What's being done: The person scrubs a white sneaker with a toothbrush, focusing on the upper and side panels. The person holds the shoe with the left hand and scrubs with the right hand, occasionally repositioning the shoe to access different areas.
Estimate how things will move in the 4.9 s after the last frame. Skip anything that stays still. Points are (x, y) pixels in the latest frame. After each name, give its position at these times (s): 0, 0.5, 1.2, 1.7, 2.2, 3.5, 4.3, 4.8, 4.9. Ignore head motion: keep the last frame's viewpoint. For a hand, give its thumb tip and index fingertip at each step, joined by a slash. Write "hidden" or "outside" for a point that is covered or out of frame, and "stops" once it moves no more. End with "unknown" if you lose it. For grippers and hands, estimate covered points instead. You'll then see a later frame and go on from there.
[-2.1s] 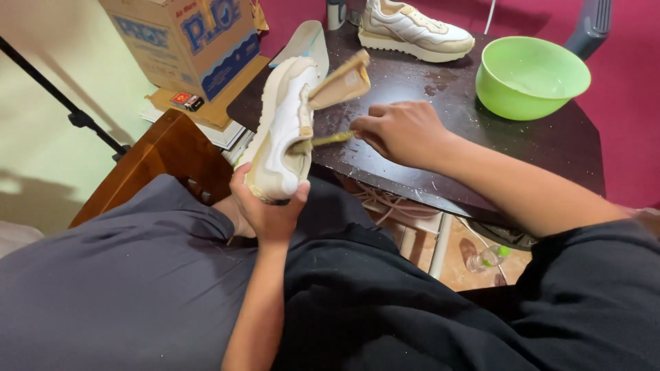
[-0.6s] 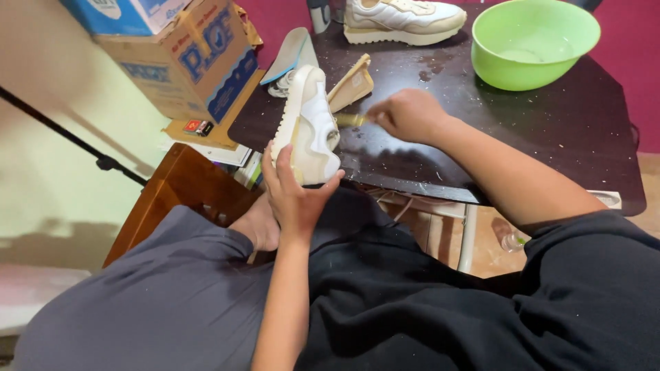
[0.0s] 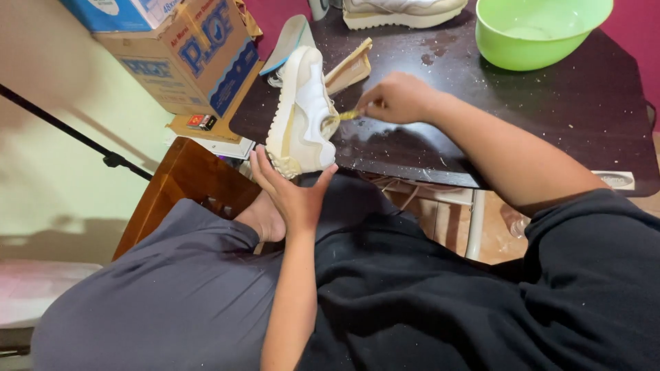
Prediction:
white and beige sneaker: (304, 111) (301, 108) (309, 105) (314, 102) (317, 105) (313, 102) stops
yellow toothbrush: (353, 114) (351, 132) (357, 107) (358, 92) (358, 113) (352, 114) (350, 112) (346, 109) (353, 98)
left hand: (334, 166)/(258, 146) (304, 154)/(253, 142) (298, 151)/(313, 126) (303, 144)/(318, 114) (300, 156)/(322, 121) (285, 168)/(304, 110) (289, 168)/(305, 109) stops
right hand: (360, 111)/(357, 111) (361, 127)/(358, 127) (369, 104)/(367, 103) (368, 89)/(370, 94) (371, 111)/(362, 109) (365, 119)/(347, 122) (364, 115)/(350, 110) (354, 111)/(347, 109) (360, 99)/(347, 91)

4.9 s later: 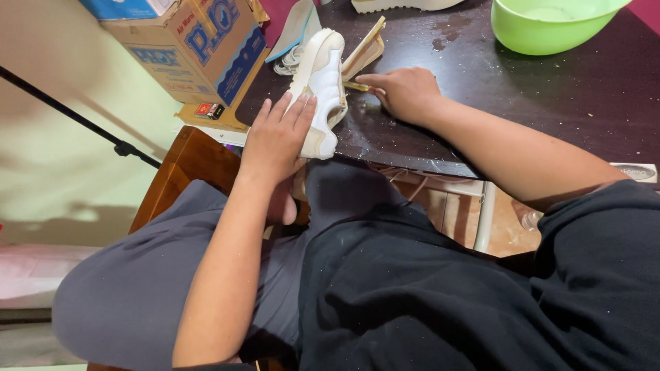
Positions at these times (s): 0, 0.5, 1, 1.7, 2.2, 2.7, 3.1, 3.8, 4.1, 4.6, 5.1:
yellow toothbrush: (363, 88) (360, 97) (356, 111) (366, 126) (368, 110) (363, 78) (361, 91) (366, 105) (366, 108) (370, 84) (374, 90)
right hand: (371, 89)/(358, 80) (373, 95)/(363, 95) (375, 114)/(373, 115) (384, 122)/(377, 126) (385, 105)/(379, 110) (378, 76)/(373, 83) (375, 91)/(367, 94) (383, 103)/(369, 103) (380, 110)/(369, 109) (388, 86)/(374, 79) (386, 82)/(379, 83)

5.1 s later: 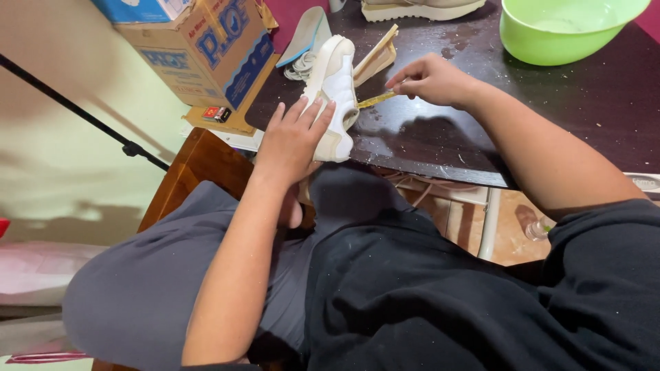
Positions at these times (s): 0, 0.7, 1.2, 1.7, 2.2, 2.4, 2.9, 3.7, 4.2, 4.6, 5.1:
yellow toothbrush: (384, 97) (384, 99) (378, 98) (376, 108) (373, 114) (378, 97) (381, 104) (376, 107) (378, 104) (387, 96) (389, 99)
right hand: (396, 90)/(388, 91) (392, 80)/(414, 101) (387, 90)/(419, 103) (382, 106)/(427, 110) (389, 111)/(412, 117) (388, 95)/(414, 110) (394, 102)/(395, 103) (383, 102)/(392, 109) (385, 100)/(394, 105) (398, 95)/(417, 98) (402, 95)/(427, 103)

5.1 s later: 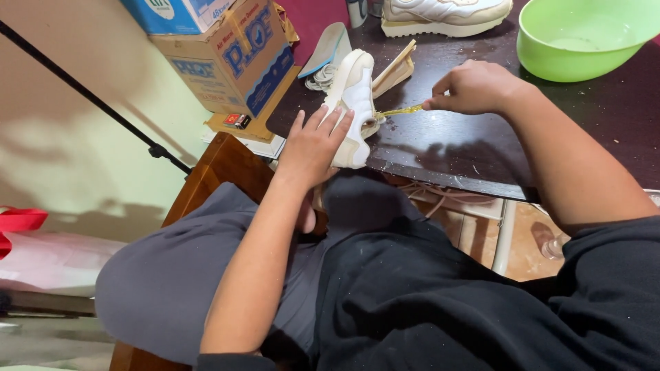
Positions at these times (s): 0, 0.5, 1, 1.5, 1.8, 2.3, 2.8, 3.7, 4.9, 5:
yellow toothbrush: (408, 109) (410, 116) (398, 121) (398, 122) (397, 115) (394, 118) (384, 152) (388, 143) (392, 135) (390, 130)
left hand: (333, 171)/(352, 113) (333, 171)/(351, 113) (333, 170)/(352, 114) (331, 170)/(351, 114) (348, 177)/(361, 107) (328, 177)/(330, 103) (317, 169)/(339, 115) (334, 170)/(332, 106) stops
right hand: (421, 106)/(445, 114) (419, 114)/(433, 111) (407, 121)/(419, 120) (409, 119)/(418, 122) (410, 113)/(422, 117) (406, 114)/(418, 122) (400, 148)/(412, 158) (404, 142)/(423, 151) (406, 134)/(420, 143) (407, 137)/(405, 137)

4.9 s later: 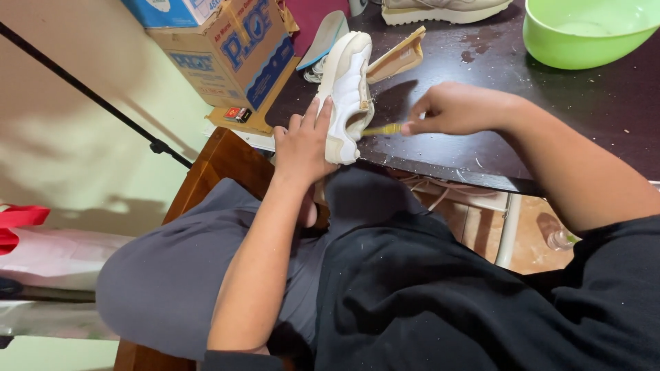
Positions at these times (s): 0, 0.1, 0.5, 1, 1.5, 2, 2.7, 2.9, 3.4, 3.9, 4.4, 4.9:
yellow toothbrush: (391, 129) (389, 124) (387, 125) (375, 123) (384, 107) (385, 127) (383, 120) (394, 134) (394, 131) (394, 115) (387, 110) (383, 101)
right hand: (404, 127)/(419, 137) (406, 130)/(403, 130) (403, 122)/(410, 130) (384, 124)/(383, 128) (398, 108)/(394, 104) (401, 125)/(393, 124) (394, 123)/(385, 118) (415, 132)/(402, 127) (414, 122)/(400, 124) (416, 102)/(403, 105) (408, 102)/(383, 104) (403, 98)/(387, 102)

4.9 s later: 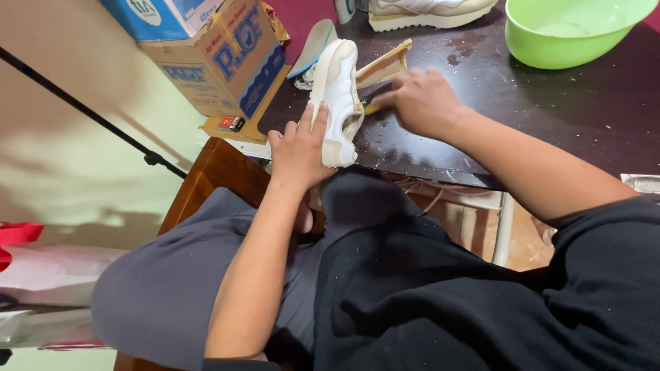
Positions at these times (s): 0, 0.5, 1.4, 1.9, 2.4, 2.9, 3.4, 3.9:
yellow toothbrush: (375, 107) (375, 133) (381, 129) (379, 121) (380, 123) (388, 106) (382, 125) (380, 130)
right hand: (395, 103)/(379, 108) (396, 124)/(378, 129) (398, 131)/(378, 128) (393, 115)/(382, 116) (392, 119)/(380, 120) (403, 105)/(395, 108) (401, 122)/(389, 128) (392, 125)/(384, 128)

